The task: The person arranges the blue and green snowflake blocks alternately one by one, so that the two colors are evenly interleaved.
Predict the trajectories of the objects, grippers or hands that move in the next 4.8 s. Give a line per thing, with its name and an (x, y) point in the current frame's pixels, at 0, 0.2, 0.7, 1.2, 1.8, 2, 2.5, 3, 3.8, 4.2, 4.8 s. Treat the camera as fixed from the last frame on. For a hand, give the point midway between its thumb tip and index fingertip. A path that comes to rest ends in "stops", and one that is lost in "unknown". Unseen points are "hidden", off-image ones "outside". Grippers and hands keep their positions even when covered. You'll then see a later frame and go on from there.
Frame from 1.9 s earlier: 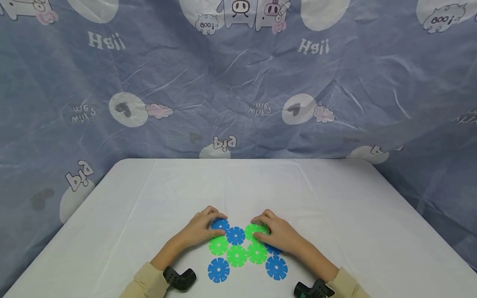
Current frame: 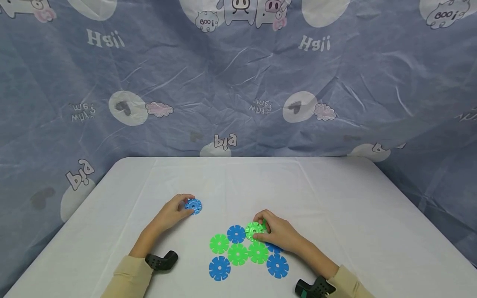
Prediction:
green snowflake block: (255, 230) (254, 230) (255, 231) (256, 231) (250, 217) (238, 212) (215, 209) (212, 209) stops
right hand: (258, 231) (258, 231) (259, 230) (261, 230) (253, 213) (240, 208) (220, 205) (217, 206) (214, 207) (214, 207) (219, 212)

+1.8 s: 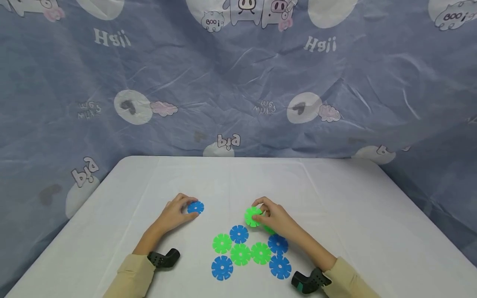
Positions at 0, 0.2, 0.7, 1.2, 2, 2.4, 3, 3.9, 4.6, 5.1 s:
green snowflake block: (253, 217) (241, 212) (218, 208) (215, 209) stops
right hand: (257, 213) (243, 208) (223, 205) (220, 206) (217, 207) (217, 207) (222, 212) (237, 230) (239, 231) (239, 234)

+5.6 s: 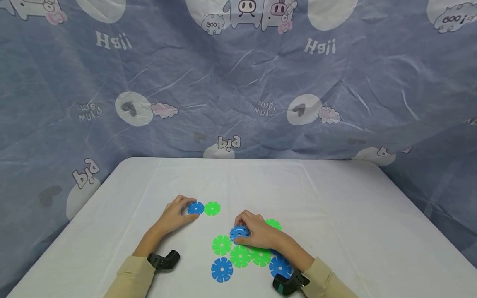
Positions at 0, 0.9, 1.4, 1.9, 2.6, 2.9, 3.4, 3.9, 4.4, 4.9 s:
blue snowflake block: (239, 234) (238, 232) (238, 220) (236, 215) (230, 208) stops
right hand: (240, 234) (238, 229) (240, 218) (239, 214) (234, 206) (234, 207) (233, 209) (234, 208) (234, 208) (226, 233)

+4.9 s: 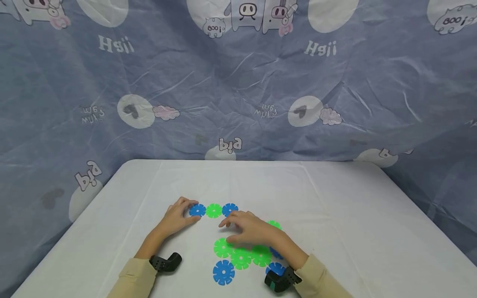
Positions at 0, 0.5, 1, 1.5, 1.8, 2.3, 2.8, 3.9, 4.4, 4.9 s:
green snowflake block: (223, 248) (223, 248) (224, 247) (225, 246) (231, 231) (247, 210) stops
right hand: (228, 235) (226, 248) (226, 249) (227, 244) (233, 228) (253, 207) (250, 206) (249, 212) (249, 213) (248, 207)

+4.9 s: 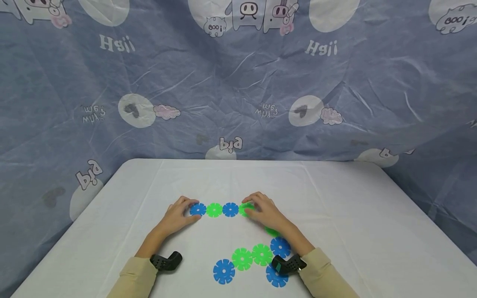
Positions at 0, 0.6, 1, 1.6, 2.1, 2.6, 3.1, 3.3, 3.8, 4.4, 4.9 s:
blue snowflake block: (224, 272) (224, 272) (224, 272) (223, 270) (223, 270) (223, 269) (227, 252) (238, 229) (263, 206) stops
right hand: (248, 207) (230, 239) (225, 269) (223, 271) (226, 271) (227, 270) (230, 249) (242, 226) (267, 203) (268, 207) (266, 209)

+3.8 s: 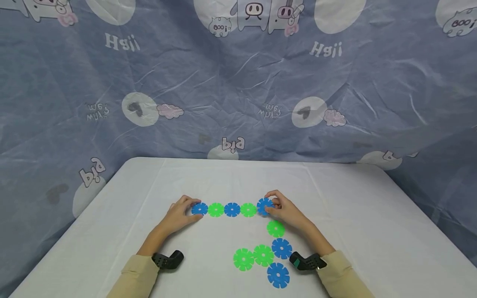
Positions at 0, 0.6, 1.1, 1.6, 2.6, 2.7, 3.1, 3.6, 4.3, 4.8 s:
green snowflake block: (276, 228) (276, 228) (276, 228) (276, 228) (276, 228) (276, 228) (276, 228) (276, 227) (282, 207) (283, 206)
right hand: (270, 204) (270, 208) (268, 210) (267, 210) (274, 215) (274, 218) (277, 228) (279, 228) (286, 204) (288, 205)

